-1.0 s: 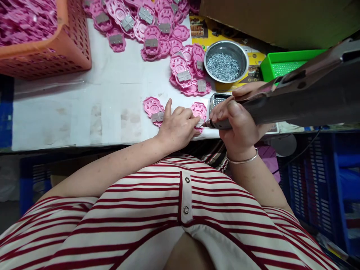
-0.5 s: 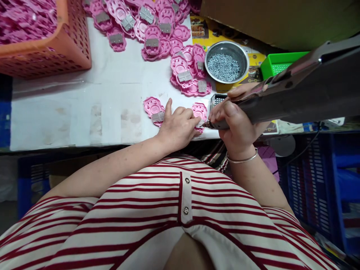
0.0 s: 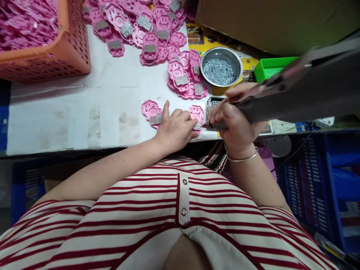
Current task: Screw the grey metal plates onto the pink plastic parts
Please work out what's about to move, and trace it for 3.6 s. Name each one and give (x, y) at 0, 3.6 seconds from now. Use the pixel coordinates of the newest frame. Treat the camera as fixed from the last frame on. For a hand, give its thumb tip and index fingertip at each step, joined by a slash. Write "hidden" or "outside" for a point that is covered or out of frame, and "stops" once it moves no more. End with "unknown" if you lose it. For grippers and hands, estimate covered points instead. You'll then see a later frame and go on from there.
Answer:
electric screwdriver: (287, 94) (279, 113)
right hand: (230, 103)/(235, 87) (237, 108)/(234, 94)

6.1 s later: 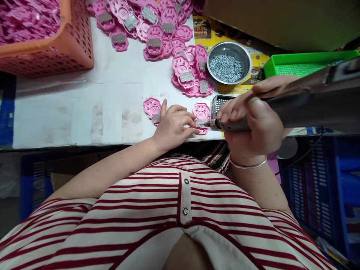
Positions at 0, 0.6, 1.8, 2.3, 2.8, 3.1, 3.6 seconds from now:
electric screwdriver: (292, 107) (280, 94) (275, 77) (285, 103) (283, 102) (278, 87) (276, 80)
left hand: (197, 127)/(194, 129) (197, 129)/(195, 132) (197, 130)/(193, 134) (198, 128)/(198, 129) (197, 126)/(194, 128) (201, 134)/(197, 136) (199, 131)/(195, 136)
right hand: (251, 97)/(235, 101) (234, 90)/(236, 82) (222, 84)/(224, 76) (242, 101)/(252, 79) (230, 91)/(231, 90) (223, 86)/(222, 80) (218, 86)/(221, 80)

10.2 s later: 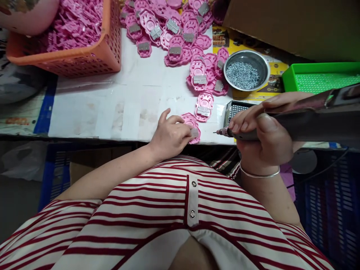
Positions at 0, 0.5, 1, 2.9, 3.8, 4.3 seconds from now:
electric screwdriver: hidden hidden (294, 128) (301, 129) (299, 126) (300, 125)
pink plastic part with grey metal plate: (191, 128) (201, 134) stops
left hand: (192, 135)/(189, 138) (204, 138)/(197, 136) (207, 141)/(196, 137) (199, 137)/(201, 135) (201, 137)/(199, 135) (202, 139)/(199, 135)

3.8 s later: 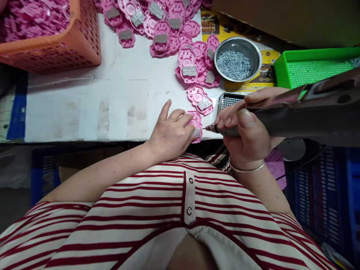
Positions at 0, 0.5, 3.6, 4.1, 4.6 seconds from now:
electric screwdriver: (290, 115) (291, 114) (293, 126) (295, 124) (292, 115)
left hand: (194, 132)/(192, 130) (195, 133)/(192, 130) (200, 135)/(198, 135) (200, 145)/(196, 125) (195, 136)/(194, 127)

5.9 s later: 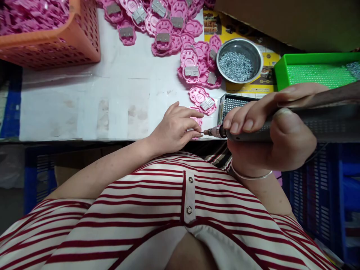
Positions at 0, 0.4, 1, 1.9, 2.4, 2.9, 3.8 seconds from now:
electric screwdriver: (295, 121) (290, 115) (286, 111) (282, 107) (306, 112) (335, 119) (338, 111)
pink plastic part with grey metal plate: (195, 123) (195, 123) (195, 123) (195, 123) (195, 123) (202, 129) (207, 124)
left hand: (199, 132)/(199, 133) (195, 130)/(195, 127) (195, 129)/(195, 127) (193, 129)/(195, 128) (192, 128)/(194, 128) (199, 134)/(200, 131) (208, 129)/(206, 126)
right hand: (285, 106)/(272, 117) (254, 103)/(246, 101) (238, 106)/(242, 92) (230, 106)/(237, 93) unknown

